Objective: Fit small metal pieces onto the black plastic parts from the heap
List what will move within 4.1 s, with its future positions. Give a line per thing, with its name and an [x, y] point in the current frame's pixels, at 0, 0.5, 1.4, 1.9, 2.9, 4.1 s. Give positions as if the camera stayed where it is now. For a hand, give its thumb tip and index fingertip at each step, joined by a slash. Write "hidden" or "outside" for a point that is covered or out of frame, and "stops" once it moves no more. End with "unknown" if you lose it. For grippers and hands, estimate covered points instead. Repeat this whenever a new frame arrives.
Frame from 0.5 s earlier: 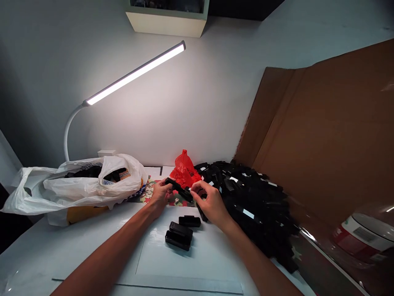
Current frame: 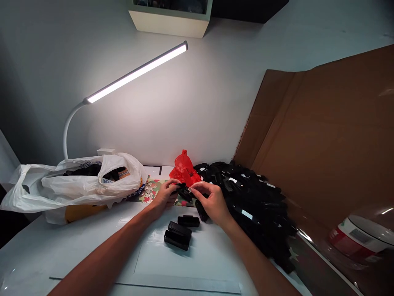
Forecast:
black plastic part: [181, 189] [178, 202] [183, 195] stops
small metal piece: [190, 189] [183, 200] [188, 191] [189, 192] [185, 194] [183, 194]
left hand: [182, 185]/[179, 186] [180, 196]/[178, 201] [184, 191]/[185, 192] [186, 192]/[186, 193] [189, 193]/[187, 200] [191, 193]/[184, 193]
right hand: [191, 188]/[189, 190] [183, 201]/[183, 203] [186, 190]/[186, 194] [186, 192]/[186, 192] [187, 197]/[182, 190] [185, 190]/[180, 188]

